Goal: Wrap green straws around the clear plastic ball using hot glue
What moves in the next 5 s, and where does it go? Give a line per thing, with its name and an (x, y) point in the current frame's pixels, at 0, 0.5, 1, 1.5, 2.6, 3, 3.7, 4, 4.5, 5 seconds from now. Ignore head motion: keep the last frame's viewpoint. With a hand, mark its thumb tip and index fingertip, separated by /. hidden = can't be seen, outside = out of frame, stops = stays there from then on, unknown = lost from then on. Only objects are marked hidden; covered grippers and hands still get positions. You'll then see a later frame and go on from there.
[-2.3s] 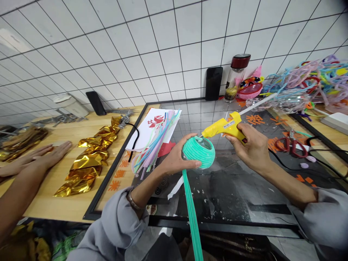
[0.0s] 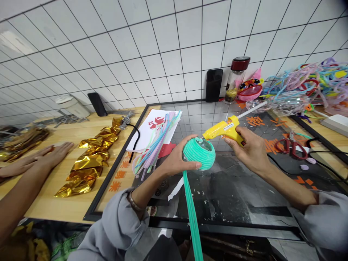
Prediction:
yellow hot glue gun: (225, 129) (227, 128) (231, 134) hidden (234, 136) stops
left hand: (202, 167)/(196, 137) (202, 167)/(197, 137) (201, 166)/(197, 137) (203, 168)/(198, 137) (203, 169)/(199, 140) (202, 169)/(201, 142) (199, 169)/(198, 146) (200, 169)/(201, 142) (200, 169)/(201, 144) (205, 179)/(202, 143)
right hand: (225, 138)/(231, 137) (226, 137)/(232, 139) (230, 138)/(237, 140) (216, 144)/(210, 137) (211, 149)/(204, 151) (210, 150)/(204, 151) stops

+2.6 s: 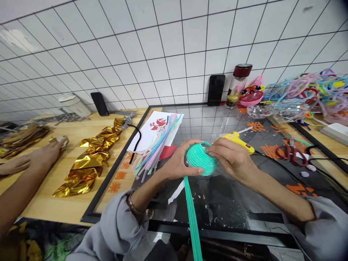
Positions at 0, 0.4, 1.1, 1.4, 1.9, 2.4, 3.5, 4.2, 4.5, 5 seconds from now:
left hand: (204, 173)/(201, 144) (203, 173)/(203, 145) (201, 172)/(200, 149) (202, 173)/(203, 146) (202, 173)/(203, 148) (206, 183)/(204, 147) (206, 182)/(204, 147) (203, 178)/(200, 144) (200, 173)/(195, 141) (198, 176)/(196, 143)
right hand: (213, 153)/(206, 154) (212, 153)/(206, 155) (213, 155)/(206, 155) (212, 154)/(205, 155) (213, 155)/(205, 156) (212, 155)/(205, 157) (211, 156)/(204, 157) (223, 140)/(217, 139) (226, 137)/(233, 138) (232, 140)/(237, 139)

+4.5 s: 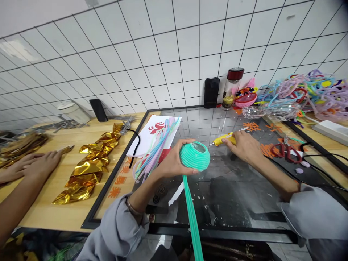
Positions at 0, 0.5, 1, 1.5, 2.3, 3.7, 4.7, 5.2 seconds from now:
ball wrapped in green straws: (195, 157) (195, 159) (196, 161) (196, 162) stops
left hand: (198, 174)/(193, 143) (196, 176)/(194, 145) (197, 178)/(195, 146) (196, 179)/(196, 146) (195, 180)/(196, 146) stops

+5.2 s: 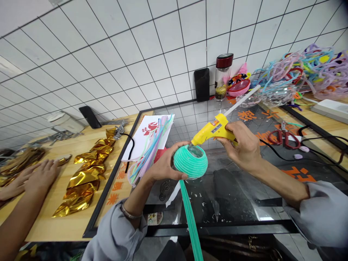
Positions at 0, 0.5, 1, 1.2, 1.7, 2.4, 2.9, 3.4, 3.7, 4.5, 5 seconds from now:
yellow hot glue gun: (214, 130) (214, 130) (213, 131) (212, 133) (223, 127) (219, 132) stops
left hand: (188, 180)/(188, 144) (189, 180)/(188, 144) (189, 180)/(190, 144) (190, 180)/(191, 144) (191, 180)/(191, 144) (193, 181)/(193, 146) (194, 181)/(194, 144) (193, 181)/(194, 146) stops
right hand: (217, 137)/(221, 132) (218, 137)/(221, 133) (215, 138)/(220, 133) (213, 140)/(218, 136) (224, 132)/(228, 127) (215, 134)/(212, 135) (191, 146)/(192, 149) (195, 148)/(195, 153) (194, 148)/(194, 154) (194, 151)/(194, 156) (194, 150)/(194, 157)

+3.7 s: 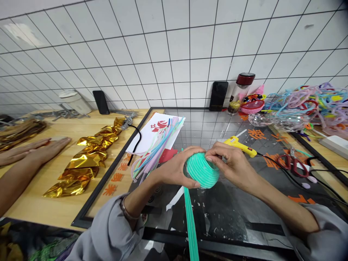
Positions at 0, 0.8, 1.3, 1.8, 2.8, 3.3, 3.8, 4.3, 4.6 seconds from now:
ball wrapped in green straws: (203, 170) (203, 171) (203, 170) (203, 170) (203, 171) (199, 167) stops
yellow hot glue gun: (237, 146) (237, 146) (237, 146) (237, 146) (237, 146) (232, 144) (233, 136) (230, 140) (229, 140)
left hand: (200, 190)/(205, 153) (200, 191)/(206, 155) (200, 189)/(208, 156) (200, 188)/(207, 156) (205, 192)/(206, 157) (201, 188)/(200, 153) stops
right hand: (207, 156)/(205, 161) (207, 158)/(206, 164) (207, 158)/(206, 164) (208, 157)/(205, 163) (209, 155)/(206, 160) (231, 144)/(237, 143) (234, 143)/(237, 137) (229, 146)/(233, 142) (229, 146)/(234, 142)

